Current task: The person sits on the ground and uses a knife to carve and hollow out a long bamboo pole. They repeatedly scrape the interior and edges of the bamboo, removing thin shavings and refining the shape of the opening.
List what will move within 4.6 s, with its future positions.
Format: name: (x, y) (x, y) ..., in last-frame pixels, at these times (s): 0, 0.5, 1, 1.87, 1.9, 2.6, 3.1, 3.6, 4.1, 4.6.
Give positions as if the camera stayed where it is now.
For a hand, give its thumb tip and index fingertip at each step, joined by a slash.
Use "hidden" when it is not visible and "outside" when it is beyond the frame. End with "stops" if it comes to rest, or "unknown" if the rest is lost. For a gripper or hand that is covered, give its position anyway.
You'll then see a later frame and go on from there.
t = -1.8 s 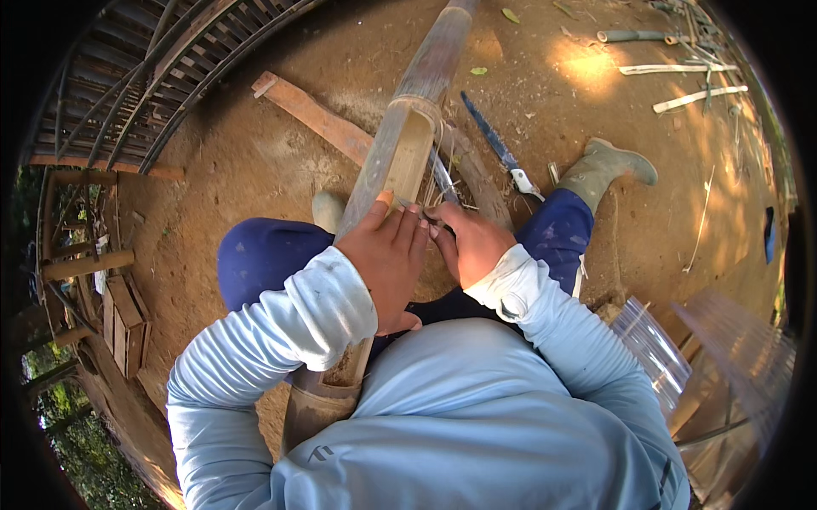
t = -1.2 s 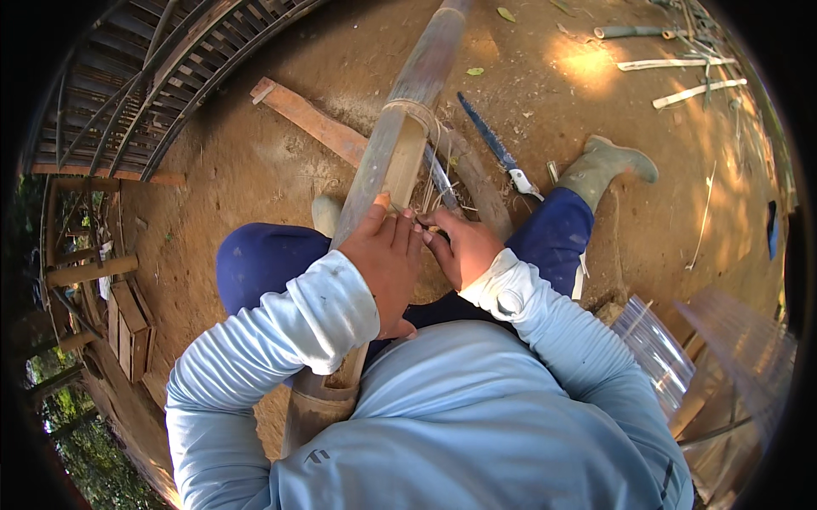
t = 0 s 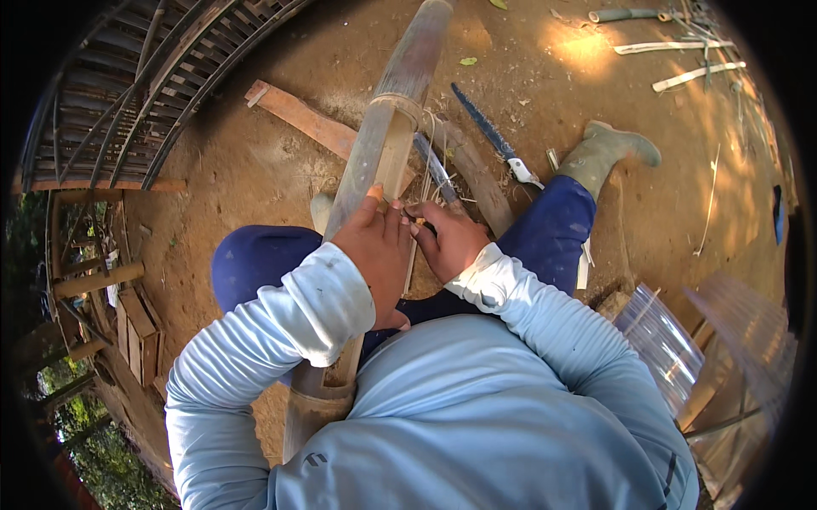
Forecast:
long bamboo pole with carved slot: (373, 176) (372, 171) (373, 168) (370, 161) (368, 162) (373, 158) (372, 149) (374, 150) (370, 149) (373, 159)
small black-handled carving knife: (412, 218) (415, 202) (413, 215) (413, 180) (412, 185) (414, 192) (413, 157) (415, 173) (415, 148) (402, 199)
left hand: (395, 318)/(398, 220) (398, 297)/(402, 203) (394, 308)/(400, 209) (399, 285)/(405, 182) (399, 286)/(406, 183) (397, 290)/(403, 186) (409, 257)/(408, 154) (408, 268)/(408, 162) (415, 244)/(410, 143) (401, 293)/(400, 210)
right hand: (416, 233)/(416, 215) (416, 215)/(417, 200) (415, 222)/(417, 207) (413, 197)/(415, 185) (413, 200)/(415, 188) (414, 195)/(414, 183) (414, 172)/(416, 162) (414, 175)/(416, 168) (415, 153)/(419, 148) (408, 211)/(408, 195)

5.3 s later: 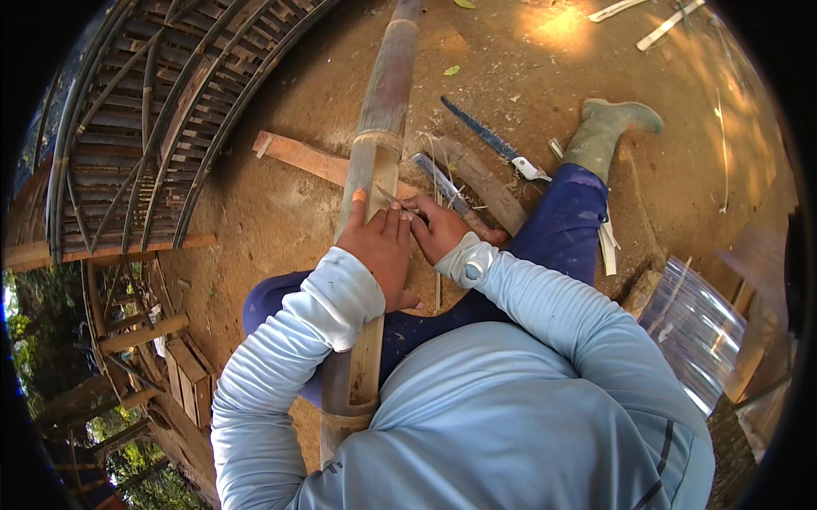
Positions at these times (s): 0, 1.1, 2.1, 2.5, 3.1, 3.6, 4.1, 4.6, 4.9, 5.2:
small black-handled carving knife: (403, 207) (409, 193) (412, 171) (438, 191) (432, 155) (460, 217) (411, 244) (413, 232) (411, 241) (410, 230)
left hand: (411, 297)/(401, 213) (417, 284)/(404, 191) (422, 268)/(406, 177) (421, 312)/(409, 233) (423, 298)/(413, 225) (417, 323)/(404, 260) (414, 329)/(397, 256) (416, 321)/(396, 240) (416, 328)/(395, 244) (415, 328)/(393, 237)
right hand: (411, 218)/(406, 205) (413, 196)/(412, 187) (413, 180)/(411, 167) (428, 197)/(436, 182) (409, 165)/(420, 171) (459, 230)/(462, 212) (421, 258)/(419, 240) (421, 244)/(424, 235) (420, 249)/(424, 239) (416, 240)/(419, 229)

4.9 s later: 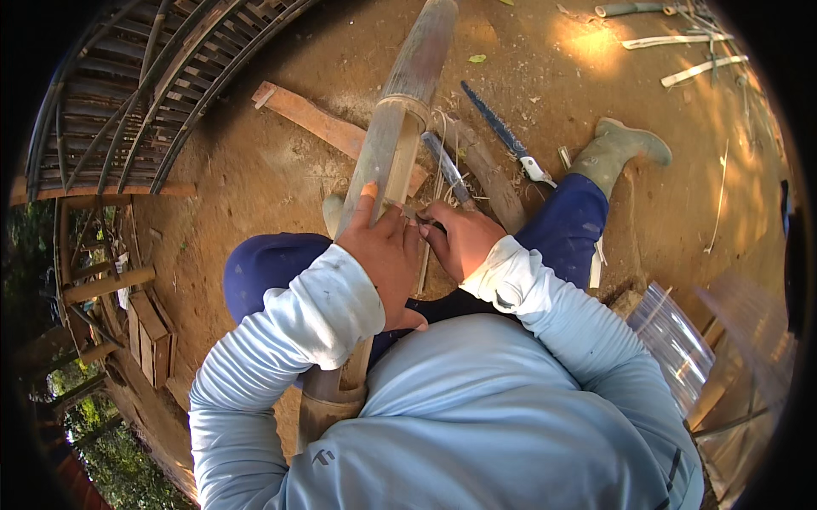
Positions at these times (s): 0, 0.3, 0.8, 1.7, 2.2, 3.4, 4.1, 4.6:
small black-handled carving knife: (421, 219) (421, 207) (418, 208) (419, 189) (421, 161) (425, 144) (456, 144) (483, 141)
left hand: (416, 312)/(408, 219) (415, 312)/(405, 212) (415, 312)/(406, 209) (420, 291)/(409, 186) (429, 264)/(411, 163) (432, 243)/(419, 146) (418, 315)/(413, 228) (410, 302)/(413, 224)
right hand: (429, 230)/(434, 220) (427, 220)/(430, 208) (426, 222)/(430, 211) (427, 194)/(432, 187) (427, 168)/(431, 165) (429, 151)/(435, 149) (430, 148)/(434, 156) (455, 144)/(457, 152)

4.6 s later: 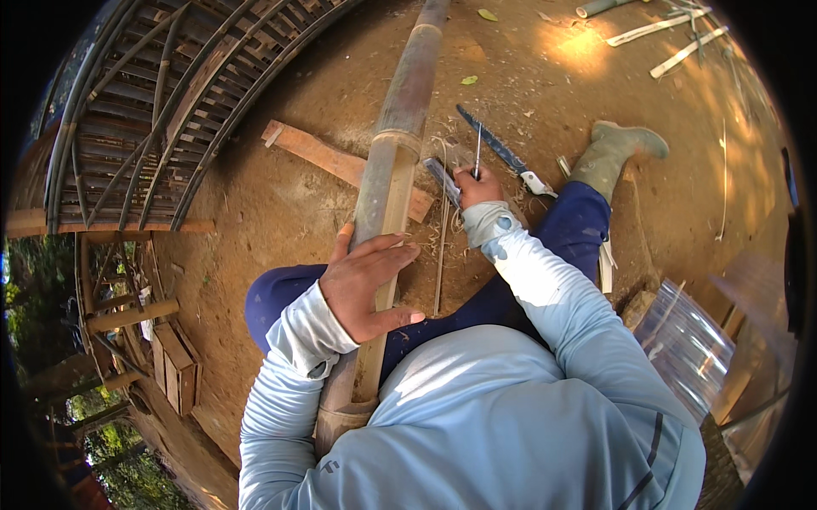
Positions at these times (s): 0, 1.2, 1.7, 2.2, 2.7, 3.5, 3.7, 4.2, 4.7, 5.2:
long bamboo pole with carved slot: (382, 198) (372, 231) (370, 244) stops
small black-handled carving knife: (477, 162) (456, 182) (420, 268) (425, 220) (431, 204) (427, 185) (431, 177) (429, 167) (432, 165) (437, 174)
left hand: (415, 320)/(412, 249) (364, 223)/(327, 182) (368, 225)/(329, 182) (371, 224)/(329, 181) (371, 226)/(327, 186) (367, 224)/(323, 183) (373, 223)/(328, 176) (372, 222)/(325, 180) stops
right hand: (452, 169)/(454, 175) (460, 191)/(452, 173) (432, 279)/(423, 262) (433, 226)/(431, 218) (436, 205)/(435, 197) (438, 190)/(440, 181) (440, 181)/(439, 172) (438, 178)/(441, 168) stops

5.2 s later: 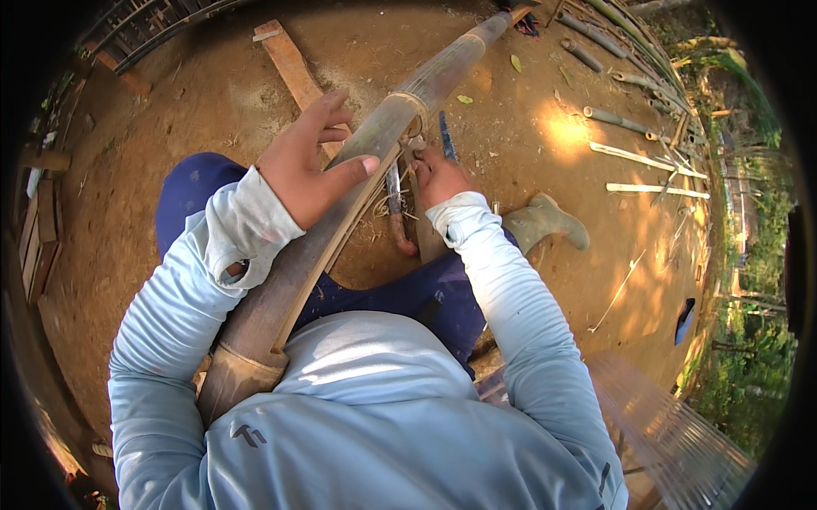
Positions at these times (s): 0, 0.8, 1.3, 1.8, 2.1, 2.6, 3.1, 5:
small black-handled carving knife: (412, 156) (418, 164) (422, 153) (421, 145) (421, 145) (449, 171) (416, 139) (420, 145)
left hand: (369, 163)/(338, 95) (341, 216)/(363, 131) (350, 212)/(360, 129) (342, 218)/(355, 135) stops
right hand: (417, 157)/(422, 154) (423, 158)/(415, 164) (431, 166)/(433, 161) (432, 151)/(435, 151) (425, 149)/(431, 150) (449, 179)/(454, 176) (396, 143)/(406, 136) (438, 152)/(442, 151)

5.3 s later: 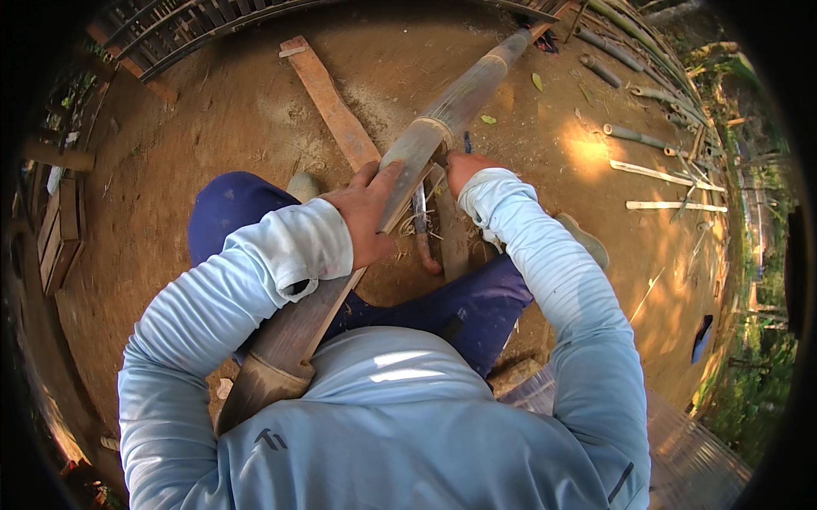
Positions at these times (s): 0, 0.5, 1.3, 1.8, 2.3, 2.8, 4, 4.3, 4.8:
long bamboo pole with carved slot: (384, 198) (384, 199) (384, 195) (388, 185) (395, 172) stops
small black-handled carving knife: (443, 162) (469, 182) (452, 172) (462, 212) (439, 177) (430, 216) (378, 232) (380, 225) (382, 217)
left hand: (380, 237)/(391, 161) (382, 236)/(391, 160) (377, 235)/(392, 162) (365, 229)/(378, 158) (357, 227)/(371, 149) (349, 225)/(366, 149) (365, 232)/(377, 141) (369, 222)/(398, 134) (377, 217)/(401, 128)
right hand: (456, 167)/(459, 165) (472, 190)/(475, 181) (457, 179)/(458, 175) (444, 217)/(453, 214) (416, 179)/(421, 181) (424, 222)/(427, 215) (382, 243)/(387, 240) (385, 237)/(387, 239) (384, 229)/(388, 234)

